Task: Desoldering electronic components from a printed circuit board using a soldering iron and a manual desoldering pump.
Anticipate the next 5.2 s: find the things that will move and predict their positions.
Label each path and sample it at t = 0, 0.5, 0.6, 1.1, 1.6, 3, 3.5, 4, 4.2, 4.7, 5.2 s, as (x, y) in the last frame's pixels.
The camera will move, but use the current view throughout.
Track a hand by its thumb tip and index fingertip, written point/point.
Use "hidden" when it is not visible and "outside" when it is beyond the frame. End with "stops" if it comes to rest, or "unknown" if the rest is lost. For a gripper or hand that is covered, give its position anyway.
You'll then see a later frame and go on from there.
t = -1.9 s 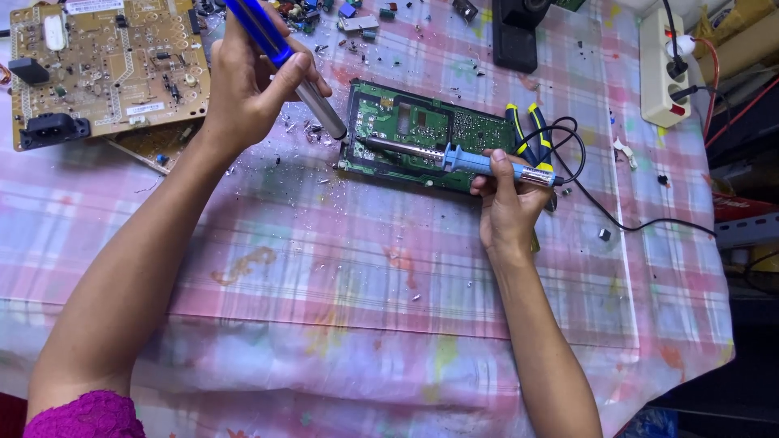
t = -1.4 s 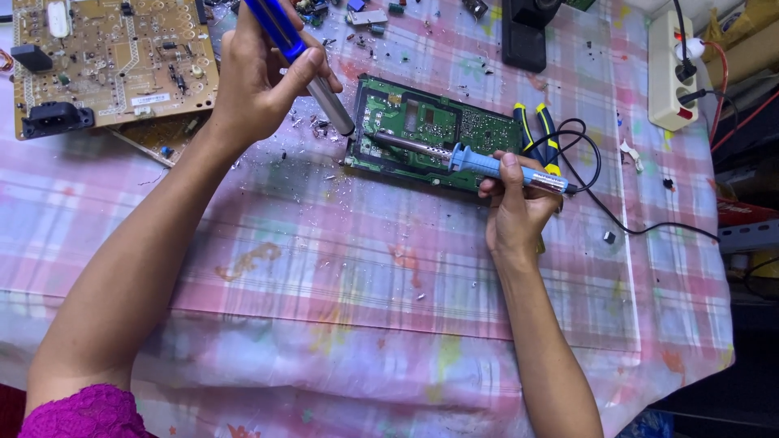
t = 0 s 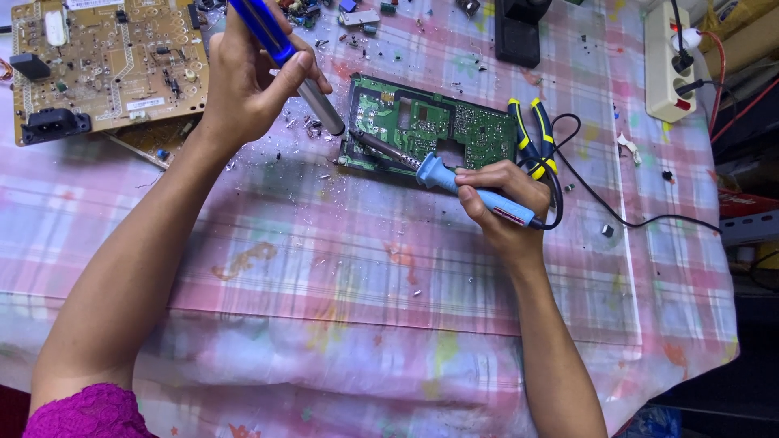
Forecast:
right hand: (461, 184)/(461, 185) (473, 169)/(467, 172) (470, 172)/(467, 170) (454, 192)/(455, 188) (442, 200)/(444, 195) (469, 153)/(466, 167) (464, 167)/(463, 166) (453, 183)/(457, 173) (457, 180)/(460, 172) (465, 171)/(464, 168) (458, 181)/(462, 172)

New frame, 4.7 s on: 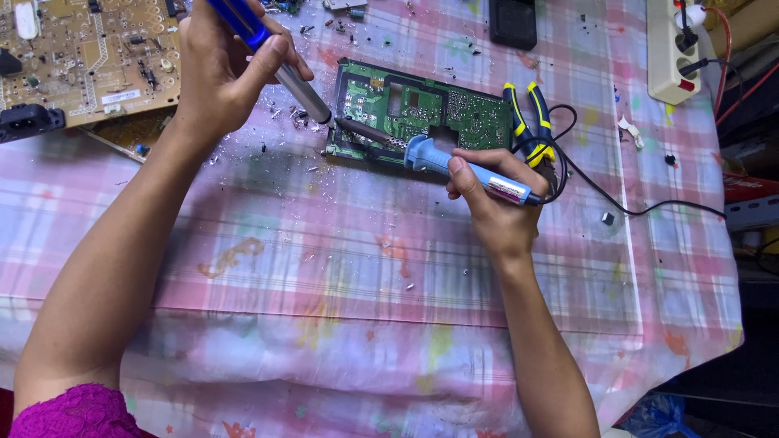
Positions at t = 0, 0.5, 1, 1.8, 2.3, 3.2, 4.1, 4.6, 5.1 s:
light blue soldering iron: (433, 158) (429, 162) (430, 158) (412, 179) (410, 178) (393, 198) (406, 191) (427, 172) (428, 163)
left hand: (285, 34)/(263, 19) (287, 32)/(264, 16) (288, 35)/(265, 22) (293, 35)/(267, 19) (292, 36)/(265, 22) (293, 39)/(270, 24) (293, 36)/(266, 22) (295, 37)/(269, 21) (302, 41)/(286, 22)
right hand: (456, 161)/(456, 157) (448, 171)/(453, 162) (452, 167)/(451, 159) (421, 203)/(423, 196) (425, 207)/(424, 196) (406, 235)/(400, 223) (418, 220)/(420, 207) (449, 187)/(452, 176) (446, 185)/(448, 169)

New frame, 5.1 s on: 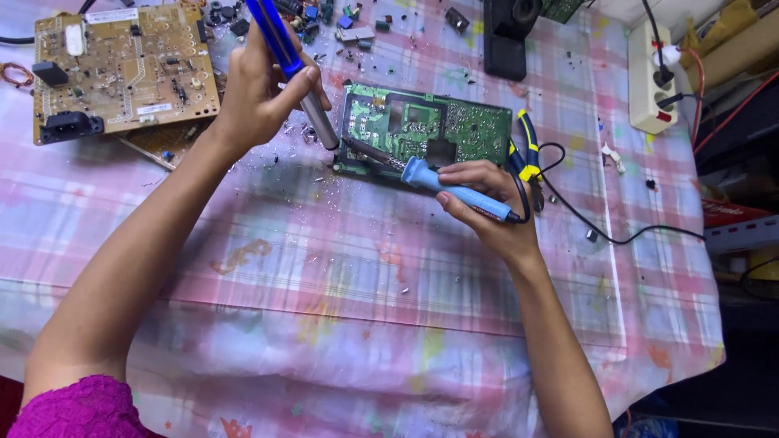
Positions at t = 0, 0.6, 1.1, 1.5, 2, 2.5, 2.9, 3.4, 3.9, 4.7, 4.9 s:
light blue soldering iron: (424, 175) (427, 180) (450, 171) (423, 182) (418, 185) (399, 200) (403, 187) (403, 186) (396, 197) stops
blue and silver desoldering pump: (296, 73) (286, 85) (280, 88) (281, 89) (290, 91) (296, 96) (297, 97) (300, 100) stops
left hand: (317, 66)/(304, 50) (309, 75)/(289, 60) (301, 78)/(276, 60) (301, 79)/(276, 62) (313, 84)/(288, 66) (320, 89)/(299, 74) (322, 91)/(301, 67) (325, 94)/(305, 69) (324, 95)/(304, 66) (323, 91)/(305, 70) (325, 95)/(309, 70)
right hand: (440, 196)/(442, 182) (444, 194)/(445, 184) (474, 178)/(469, 169) (436, 200)/(441, 186) (430, 206)/(436, 196) (411, 232)/(407, 219) (413, 201)/(421, 203) (418, 198)/(424, 197) (405, 213)/(413, 212) (407, 216)/(413, 214) (407, 216)/(407, 214)

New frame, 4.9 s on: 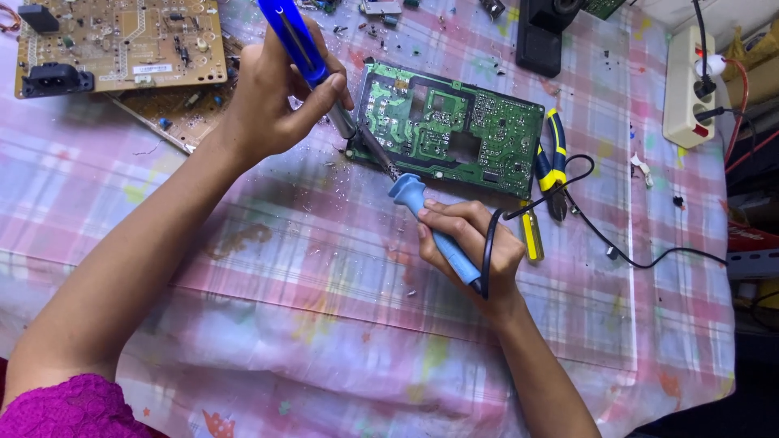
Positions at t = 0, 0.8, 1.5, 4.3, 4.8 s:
light blue soldering iron: (413, 198) (425, 190) (440, 174) stops
blue and silver desoldering pump: (320, 80) (318, 79) (320, 75) (334, 123) (334, 123)
right hand: (423, 217)/(425, 215) (436, 215)/(440, 207) (457, 185)/(460, 185) (447, 190)/(450, 185) (454, 191)/(455, 188)

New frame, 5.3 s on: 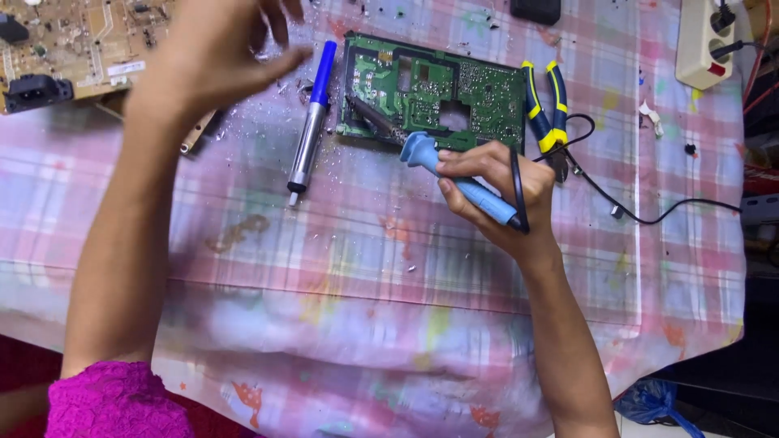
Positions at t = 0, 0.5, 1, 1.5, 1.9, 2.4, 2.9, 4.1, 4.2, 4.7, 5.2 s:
light blue soldering iron: (426, 156) (431, 146) (414, 167) (433, 151) (447, 139) (448, 140) (442, 144) (418, 167) (416, 169) (420, 162) (411, 167)
blue and silver desoldering pump: (316, 112) (310, 112) (250, 7) (237, 2) (274, 16) (289, 40) (295, 55) (287, 50) stops
left hand: (307, 56)/(297, 29) (316, 124)/(307, 87) outside outside (292, 23)/outside (307, 53)/(288, 12) (316, 64)/(299, 27) (307, 55)/(287, 23) stops
right hand: (441, 175)/(445, 173) (451, 160)/(454, 159) (424, 199)/(424, 195) (447, 174)/(456, 165) (475, 150)/(476, 141) (480, 150)/(476, 142) (474, 152)/(468, 147) (436, 195)/(437, 188) (432, 195)/(434, 188) (444, 181)/(450, 177) (429, 190)/(435, 184)

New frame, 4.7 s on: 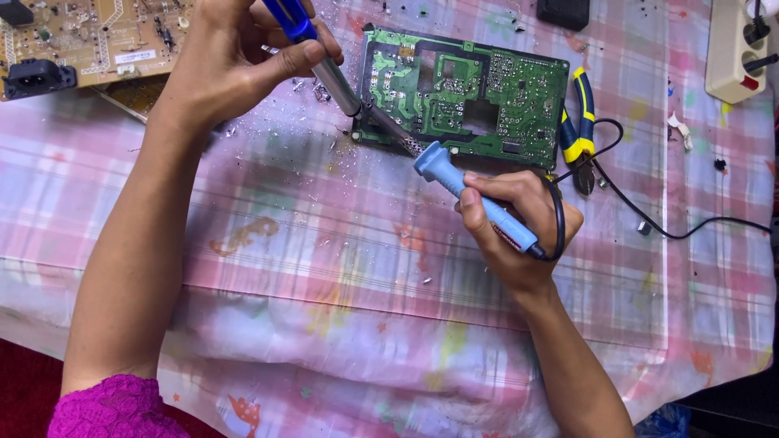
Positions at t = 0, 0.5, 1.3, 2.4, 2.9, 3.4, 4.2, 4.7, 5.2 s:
light blue soldering iron: (442, 169) (432, 175) (430, 178) (441, 174) (449, 168) (436, 180) (453, 165) (461, 161) (451, 161)
blue and silver desoldering pump: (307, 39) (303, 36) (302, 36) (303, 38) (303, 37) (293, 28) (302, 43) stops
left hand: (326, 50)/(307, 12) (325, 45)/(302, 11) (325, 47)/(303, 11) (323, 46)/(300, 11) (323, 48)/(297, 12) (313, 35)/outside (326, 54)/(304, 16) (325, 60)/(303, 18) (325, 57)/(308, 5)
right hand: (468, 191)/(474, 187) (451, 200)/(458, 194) (447, 202)/(454, 198) (463, 199)/(468, 197) (474, 191)/(479, 185) (447, 206)/(453, 205) (476, 187)/(483, 180) (493, 173)/(493, 169) (475, 184)/(482, 182)

